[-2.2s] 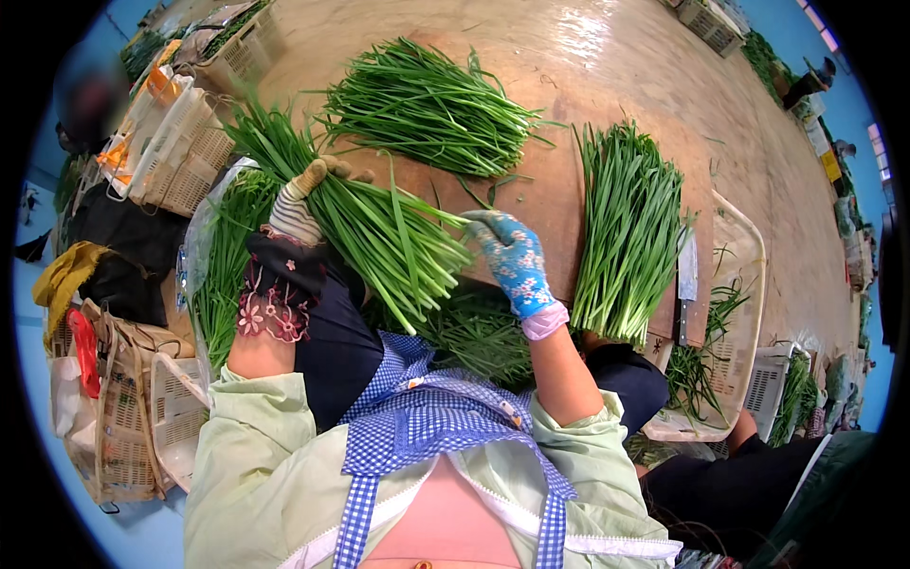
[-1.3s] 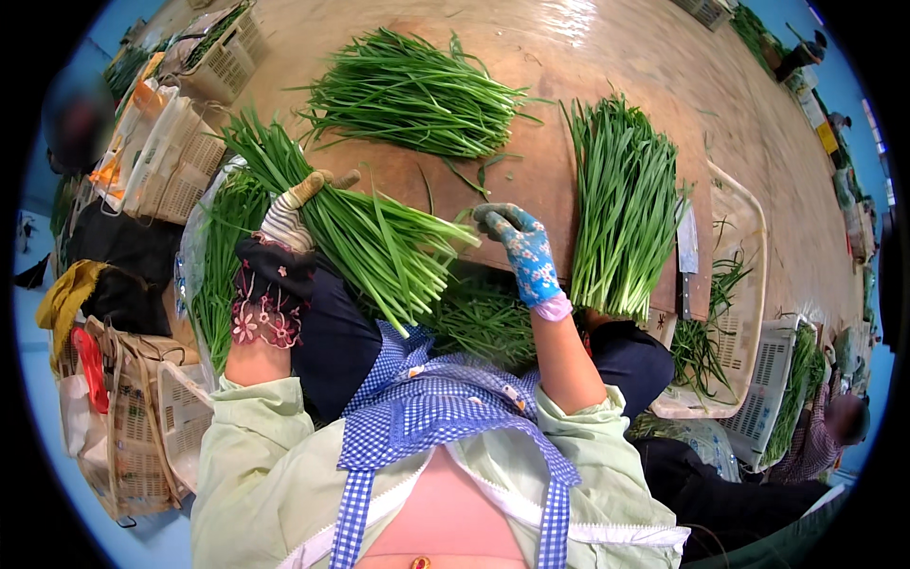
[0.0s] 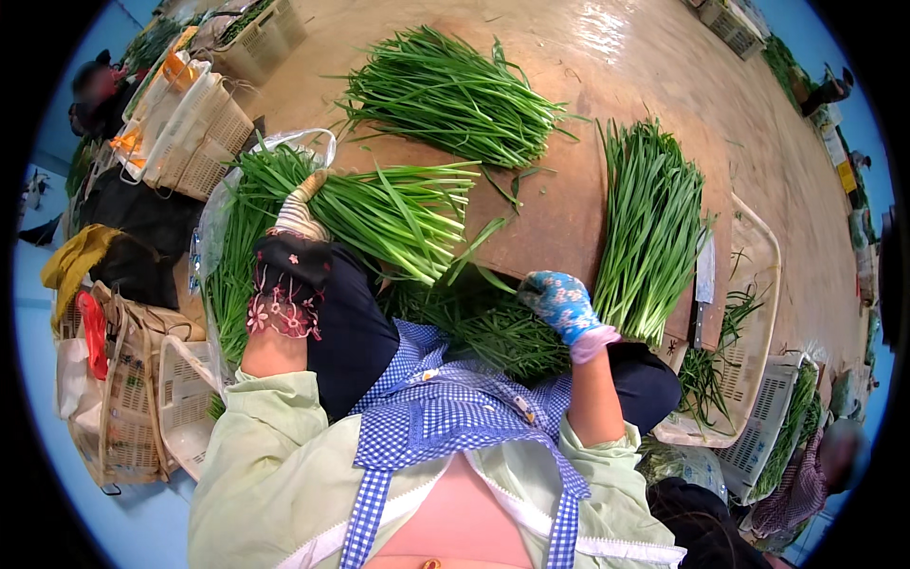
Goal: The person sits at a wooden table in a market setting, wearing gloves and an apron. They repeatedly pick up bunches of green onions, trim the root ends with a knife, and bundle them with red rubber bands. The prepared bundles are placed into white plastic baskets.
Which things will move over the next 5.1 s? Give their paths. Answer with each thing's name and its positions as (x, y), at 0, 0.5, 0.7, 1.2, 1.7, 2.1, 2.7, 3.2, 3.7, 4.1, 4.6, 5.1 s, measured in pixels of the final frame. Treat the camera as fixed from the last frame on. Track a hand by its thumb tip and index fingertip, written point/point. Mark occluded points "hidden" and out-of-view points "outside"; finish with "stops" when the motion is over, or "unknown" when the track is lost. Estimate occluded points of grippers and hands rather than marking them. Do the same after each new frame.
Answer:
bunch of green onions: (367, 208) (369, 214) (373, 214) (375, 212) (340, 207) (360, 222) (358, 225) (354, 218) (346, 223) (322, 205) (351, 215) (355, 215)
left hand: (321, 172)/(339, 171) (329, 174)/(343, 174) (331, 176)/(343, 176) (339, 173)/(349, 175) (290, 176)/(304, 174) (311, 182)/(326, 181) (311, 181)/(337, 178) (301, 180)/(324, 175) (286, 191)/(308, 184) (260, 190)/(274, 178) (291, 185)/(326, 174) (299, 190)/(330, 179)
right hand: (525, 288)/(527, 279) (498, 213)/(497, 205) (483, 222)/(480, 215) (467, 214)/(470, 207) (504, 281)/(508, 266) (444, 229)/(434, 211) (532, 263)/(516, 272) (438, 257)/(422, 243) (480, 271)/(469, 263) (461, 243)/(458, 239) (422, 234)/(408, 215) (441, 225)/(429, 216)

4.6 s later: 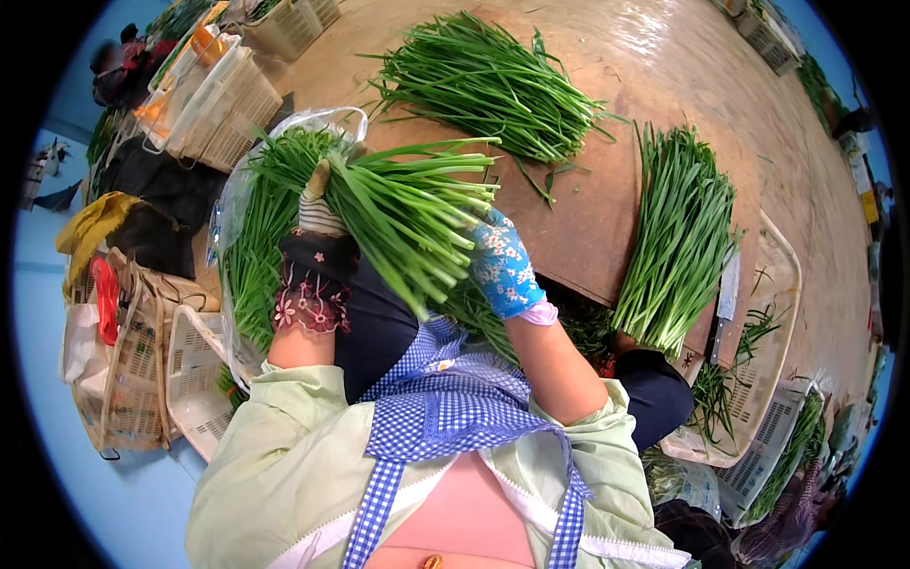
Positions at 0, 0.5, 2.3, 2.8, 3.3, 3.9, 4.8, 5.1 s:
bunch of green onions: (381, 198) (385, 197) (389, 225) (367, 210) (366, 204) (354, 195) (371, 179) (376, 182)
left hand: (321, 162)/(358, 153) (329, 168)/(361, 159) (330, 176)/(355, 173) (308, 172)/(332, 166) (307, 172)/(331, 172) (296, 170)/(324, 159) (311, 158)/(322, 156) (316, 152)/(327, 153)
right hand: (455, 224)/(441, 203) (476, 216)/(464, 206) (520, 253)/(527, 251) (471, 256)/(471, 245) (474, 263)/(478, 244) (498, 290)/(504, 276) (487, 314)/(478, 305) (487, 278)/(499, 252)

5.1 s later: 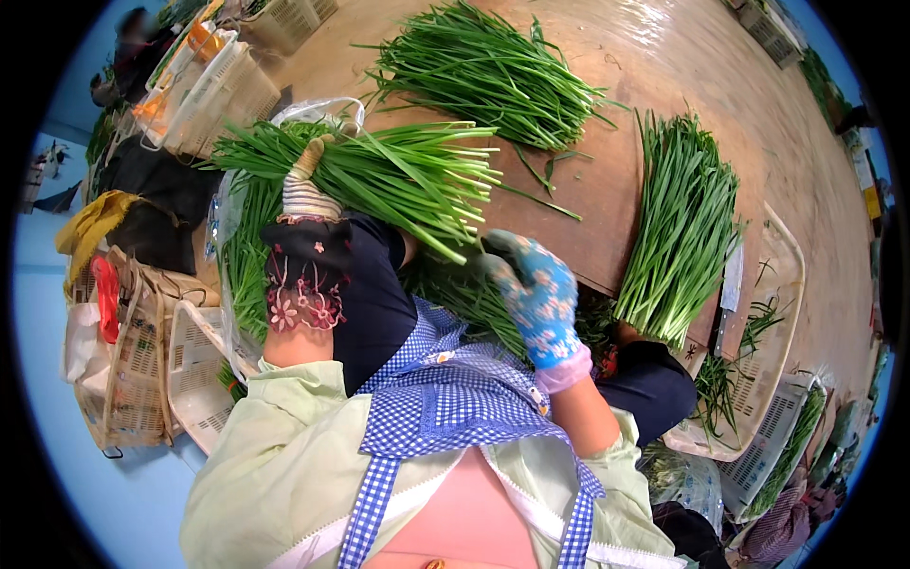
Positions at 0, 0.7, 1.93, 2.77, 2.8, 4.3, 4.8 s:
bunch of green onions: (375, 169) (371, 176) (358, 178) (374, 189) (375, 190) (351, 203) (341, 201)
left hand: (315, 140)/(327, 140) (314, 147)/(330, 146) (304, 150)/(317, 146) (324, 157)/(336, 156) (325, 157)/(337, 156) (290, 165)/(306, 160) (289, 166)/(305, 164)
right hand: (488, 265)/(500, 240) (493, 258)/(501, 237) (512, 285)/(518, 271) (464, 222)/(457, 217) (466, 227)/(460, 222) (511, 253)/(511, 229) (534, 286)/(537, 284)

